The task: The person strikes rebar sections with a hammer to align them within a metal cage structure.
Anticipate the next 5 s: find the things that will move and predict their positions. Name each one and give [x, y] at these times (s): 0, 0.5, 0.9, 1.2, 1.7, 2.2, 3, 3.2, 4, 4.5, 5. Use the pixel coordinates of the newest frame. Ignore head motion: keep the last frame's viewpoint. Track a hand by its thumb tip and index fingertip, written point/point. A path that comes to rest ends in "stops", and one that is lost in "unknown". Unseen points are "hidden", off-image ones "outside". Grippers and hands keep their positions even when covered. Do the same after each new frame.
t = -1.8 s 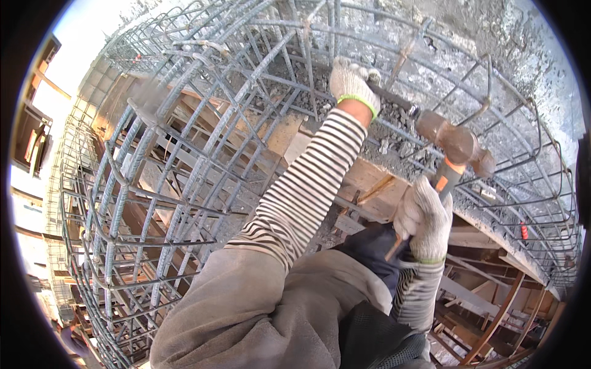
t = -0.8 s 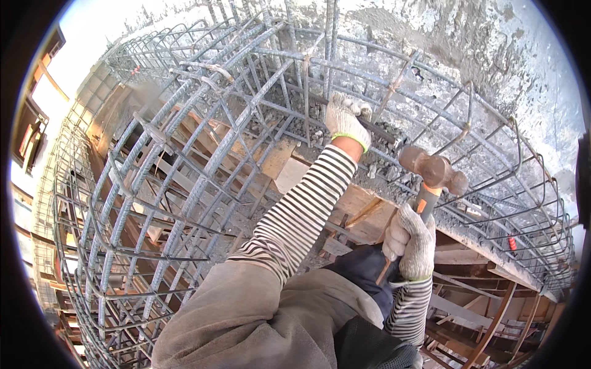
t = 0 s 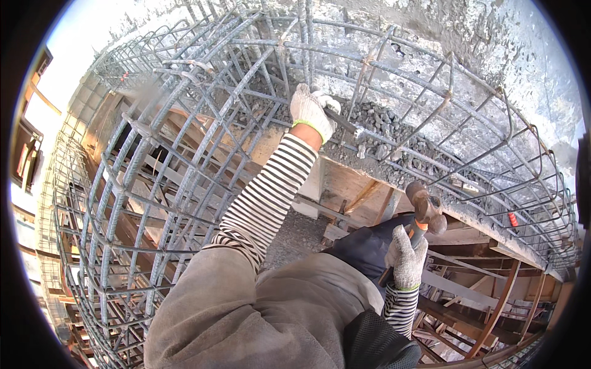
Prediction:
ball-peen hammer with orange and black handle: [422, 222] [408, 239] [408, 248] [403, 248] [397, 247] [397, 247] [394, 243] [394, 243] [396, 249] [470, 339] [408, 232]
long steel rebar chisel: [331, 113] [351, 140] [328, 136] [327, 137] [315, 216] [319, 243] [303, 251] [298, 227] [304, 138] [307, 126] [318, 120]
left hand: [304, 85]/[315, 87] [320, 101]/[334, 103] [330, 137]/[351, 138] [338, 148]/[358, 152] [311, 231]/[338, 232] [314, 253]/[345, 256] [299, 258]/[329, 260] [293, 224]/[323, 228] [302, 107]/[305, 114] [297, 91]/[300, 98] [301, 87]/[308, 90]
right hand: [400, 225]/[402, 237] [392, 248]/[391, 258] [393, 258]/[394, 270] [390, 259]/[391, 270] [385, 259]/[384, 270] [384, 259]/[383, 270] [382, 256]/[381, 267] [381, 255]/[381, 266] [379, 261]/[380, 270] [451, 340]/[449, 314] [367, 240]/[375, 243]

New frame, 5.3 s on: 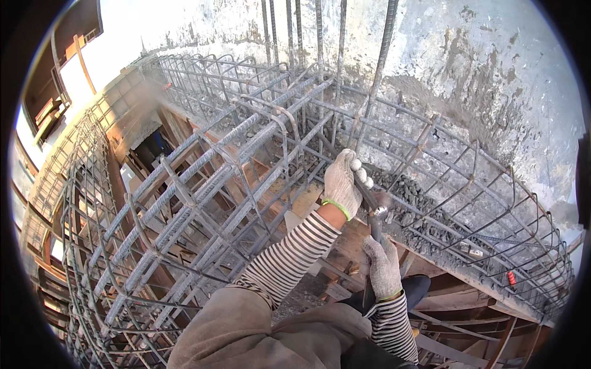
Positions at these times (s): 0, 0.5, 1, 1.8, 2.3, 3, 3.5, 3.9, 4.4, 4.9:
ball-peen hammer with orange and black handle: [375, 223] [424, 299] [405, 259] [417, 308] [384, 265] [391, 261] [387, 265] [398, 295] [397, 303] [398, 296]
long steel rebar chisel: [356, 180] [365, 187] [358, 188] [360, 192] [355, 196] [361, 191] [356, 194] [361, 196] [348, 224] [348, 220]
left hand: [352, 157]/[357, 162] [356, 159]/[362, 162] [355, 158]/[361, 165] [350, 162]/[353, 166] [346, 162]/[351, 165] [353, 156]/[352, 162] [343, 156]/[349, 164] [351, 163]/[352, 175] [339, 191]/[352, 198] [334, 187]/[350, 192]
right hand: [371, 253]/[369, 260] [386, 296]/[389, 289] [381, 267]/[384, 272] [390, 298]/[390, 297] [360, 279]/[364, 274] [369, 274]/[372, 264] [366, 280]/[370, 274] [389, 301]/[391, 303] [383, 314]/[386, 319] [378, 308]/[383, 310]

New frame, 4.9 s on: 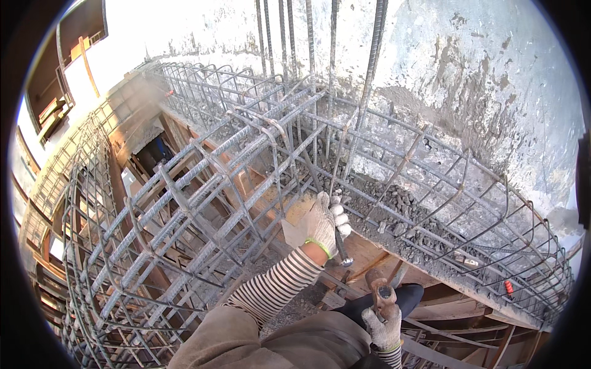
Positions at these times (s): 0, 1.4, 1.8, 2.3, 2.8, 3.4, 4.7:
ball-peen hammer with orange and black handle: [384, 301] [383, 308] [354, 243] [380, 284] [392, 286] [369, 281] [340, 293]
long steel rebar chisel: [333, 226] [320, 200] [329, 186] [329, 195] [336, 194] [326, 208] [308, 217]
left hand: [320, 194]/[335, 199] [308, 170]/[316, 172] [308, 162]/[317, 160] [314, 162]/[325, 162] [324, 161]/[328, 165] [322, 189]/[331, 197] [306, 190]/[314, 197]
right hand: [364, 312]/[370, 314] [386, 309]/[382, 288] [339, 270]/[340, 267] [347, 277]/[347, 265] [359, 266]/[353, 259] [350, 294]/[354, 284] [329, 303]/[329, 292]

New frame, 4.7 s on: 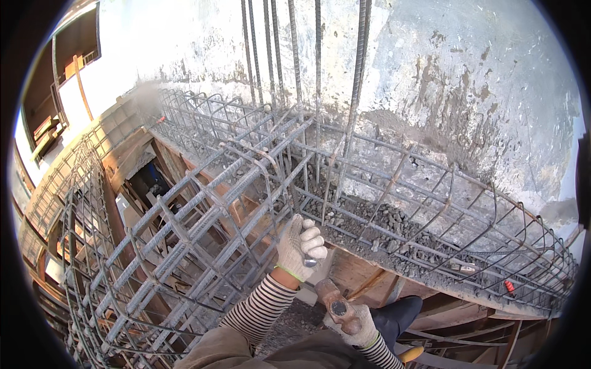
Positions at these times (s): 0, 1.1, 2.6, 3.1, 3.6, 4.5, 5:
ball-peen hammer with orange and black handle: [339, 312] [361, 280] [312, 303] [320, 278] [385, 300] [361, 273] [384, 313]
long steel rebar chisel: [303, 242] [309, 234] [297, 243] [301, 235] [312, 244] [318, 245] [316, 233]
left hand: [299, 216]/[307, 223] [303, 203]/[313, 207] [296, 214]/[304, 216] [303, 220]/[308, 221] [316, 225]/[320, 227] [319, 227]/[324, 225] [327, 247]/[338, 244]
right hand: [329, 321]/[328, 311] [344, 295]/[341, 291] [311, 309]/[318, 292] [323, 306]/[323, 288] [348, 313]/[347, 303] [354, 295]/[345, 304] [385, 319]/[376, 332]

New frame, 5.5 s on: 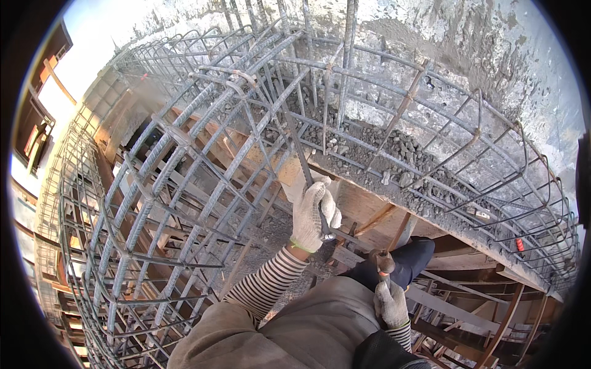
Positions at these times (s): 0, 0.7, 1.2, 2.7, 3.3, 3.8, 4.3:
ball-peen hammer with orange and black handle: [384, 274] [374, 274] [375, 272] [419, 259] [438, 263] [435, 260] [431, 255]
long steel rebar chisel: [307, 175] [306, 186] [324, 169] [353, 184] [420, 249] [379, 169] [359, 139]
left hand: [318, 184]/[330, 178] [315, 191]/[328, 187] [318, 148]/[337, 150] [365, 193]/[385, 202] [453, 322]/[443, 324] [439, 206]/[431, 217] [392, 147]/[390, 158]
right hand: [381, 282]/[378, 294] [368, 288]/[373, 292] [367, 288]/[374, 290] [414, 266]/[403, 275] [422, 274]/[413, 270] [429, 265]/[417, 275] [425, 261]/[414, 272]

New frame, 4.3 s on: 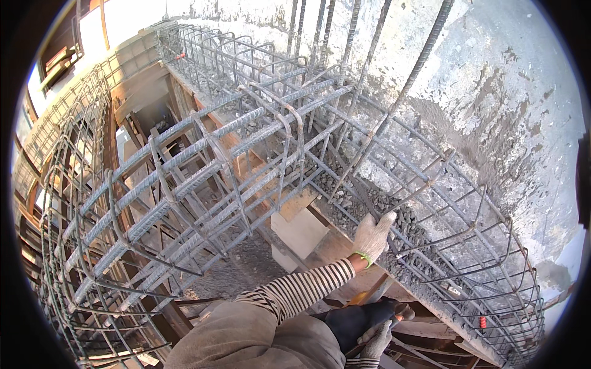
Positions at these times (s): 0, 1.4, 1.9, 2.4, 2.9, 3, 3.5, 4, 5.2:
ball-peen hammer with orange and black handle: [398, 317] [439, 333] [442, 327] [433, 331] [403, 266] [409, 268] [432, 294] [400, 290] [389, 278]
long steel rebar chisel: [368, 201] [359, 178] [362, 177] [363, 175] [362, 177] [360, 176] [360, 180] [364, 181] [354, 180]
left hand: [395, 216]/[389, 225] [371, 175]/[372, 193] [375, 175]/[376, 192] [376, 174]/[377, 191] [378, 178]/[377, 188] [376, 177]/[375, 186] [378, 181]/[377, 188] [377, 182]/[375, 188] [367, 175]/[374, 180]
right hand: [391, 322]/[378, 329] [413, 325]/[402, 327] [428, 300]/[414, 309] [418, 292]/[404, 303] [393, 277]/[387, 284] [387, 277]/[384, 285] [406, 282]/[398, 294] [383, 293]/[380, 301] [387, 291]/[377, 301]

